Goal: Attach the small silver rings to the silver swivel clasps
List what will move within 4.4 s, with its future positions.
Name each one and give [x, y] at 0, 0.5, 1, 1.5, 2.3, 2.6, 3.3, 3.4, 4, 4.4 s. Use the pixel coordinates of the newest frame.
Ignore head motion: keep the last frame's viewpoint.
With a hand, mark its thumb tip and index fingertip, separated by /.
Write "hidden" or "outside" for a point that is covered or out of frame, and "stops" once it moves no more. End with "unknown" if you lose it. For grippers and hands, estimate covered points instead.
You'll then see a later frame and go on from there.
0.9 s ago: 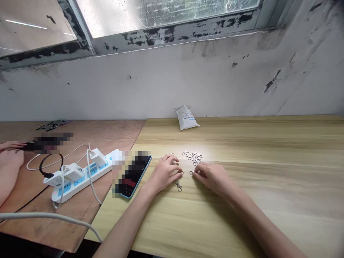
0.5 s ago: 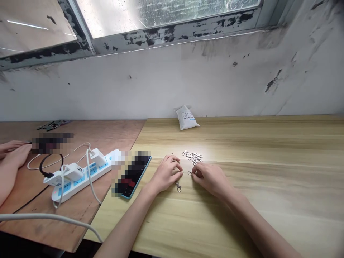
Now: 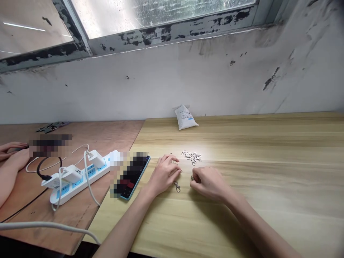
silver swivel clasp: [192, 178] [191, 174] [186, 170] [186, 167] [185, 168] [185, 168] [186, 168] [186, 169] [185, 172] [183, 171]
right hand: [197, 181]/[200, 185] [194, 174]/[191, 176] [188, 168]/[188, 171] [190, 168]/[187, 169] [189, 167]/[186, 168] [189, 167]/[186, 170] [193, 168]/[189, 171] [192, 170]/[188, 172] [191, 171]/[188, 176] [188, 172]/[186, 178]

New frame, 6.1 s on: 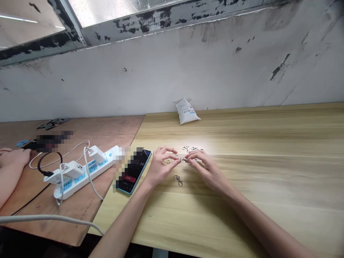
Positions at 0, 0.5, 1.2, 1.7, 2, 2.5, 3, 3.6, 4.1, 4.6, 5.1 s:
silver swivel clasp: [185, 160] [186, 164] [184, 182] stops
silver swivel clasp: hidden hidden [195, 156] [194, 158] [192, 160] [186, 162] [186, 164] [184, 165] [184, 164] [186, 162] [186, 164]
right hand: [191, 160]/[187, 163] [191, 162]/[191, 168] [198, 158]/[197, 159] [198, 157]/[200, 162] [196, 159]/[198, 163] [190, 161]/[189, 164] [189, 163]/[188, 165] [187, 165]/[185, 167] [188, 164]/[183, 166] [189, 161]/[188, 165] [188, 161]/[188, 167]

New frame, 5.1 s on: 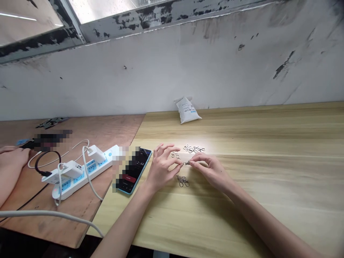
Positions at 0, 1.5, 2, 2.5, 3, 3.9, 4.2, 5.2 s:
left hand: [180, 164]/[181, 166] [182, 163]/[184, 163] [184, 163]/[184, 164] [183, 162]/[185, 159] [186, 163]/[188, 164] [184, 165]/[183, 168] [185, 167]/[184, 170] [185, 164]/[184, 165]
right hand: [190, 161]/[189, 167] [192, 159]/[191, 161] [189, 161]/[188, 165] [189, 162]/[190, 169] [190, 161]/[190, 167] [189, 165]/[186, 161] [187, 169]/[183, 168] [188, 167]/[185, 170]

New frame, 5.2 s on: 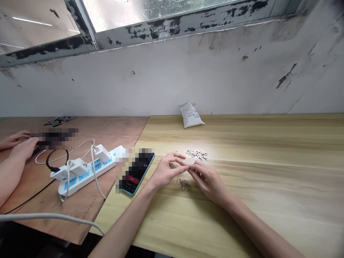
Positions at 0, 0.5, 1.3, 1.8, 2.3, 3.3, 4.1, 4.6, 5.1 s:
silver swivel clasp: [189, 167] [186, 181] [189, 171] [191, 178] stops
small silver ring: [188, 167] [188, 167] [188, 167] [186, 175] stops
silver swivel clasp: hidden hidden hidden [203, 159] [199, 160] [194, 167] [195, 165] [191, 162] [192, 164]
left hand: [189, 167]/[187, 168] [182, 159]/[181, 161] [187, 167]/[189, 170] [186, 173]/[187, 175] [175, 167]/[176, 167] [185, 170]/[186, 169] [190, 168]/[192, 170] [187, 163]/[188, 163] [188, 165]/[187, 166]
right hand: [191, 170]/[188, 173] [187, 181]/[187, 190] [191, 171]/[190, 179] [205, 161]/[204, 162] [201, 160]/[199, 160] [196, 164]/[196, 167] [197, 164]/[196, 167] [197, 164]/[192, 164] [196, 164]/[194, 167]

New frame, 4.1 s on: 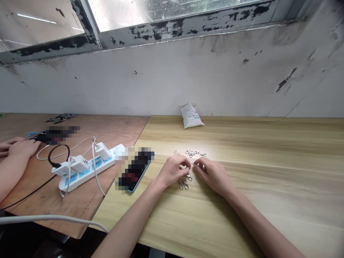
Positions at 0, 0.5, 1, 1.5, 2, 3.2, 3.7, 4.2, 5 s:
left hand: [189, 168]/[191, 170] [186, 163]/[187, 163] [187, 165]/[185, 166] stops

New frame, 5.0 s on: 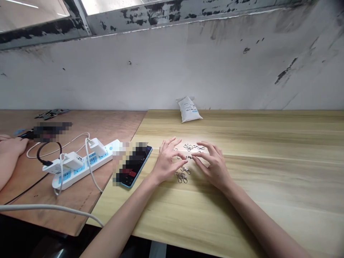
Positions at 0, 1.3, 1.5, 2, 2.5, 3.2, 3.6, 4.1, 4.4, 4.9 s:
silver swivel clasp: [190, 157] [188, 160] [189, 163] [184, 164] stops
small silver ring: [187, 158] [185, 162] [185, 165] [181, 168] [181, 168] [181, 168] hidden hidden hidden hidden
silver swivel clasp: hidden hidden hidden [199, 154] [199, 156] [192, 159] stops
small silver ring: hidden hidden hidden [176, 151] [180, 156] [182, 154] [186, 158] stops
left hand: [187, 161]/[184, 162] [186, 162]/[183, 165] [184, 167]/[184, 167] [178, 158]/[178, 160] [180, 156]/[180, 158] [180, 156]/[183, 157] [186, 160]/[183, 162] stops
right hand: [194, 157]/[191, 157] [192, 159]/[191, 166] [193, 162]/[193, 167] [203, 154]/[200, 155] [203, 157]/[201, 160] [197, 158]/[196, 161] [195, 158]/[194, 161] [194, 158]/[192, 159] stops

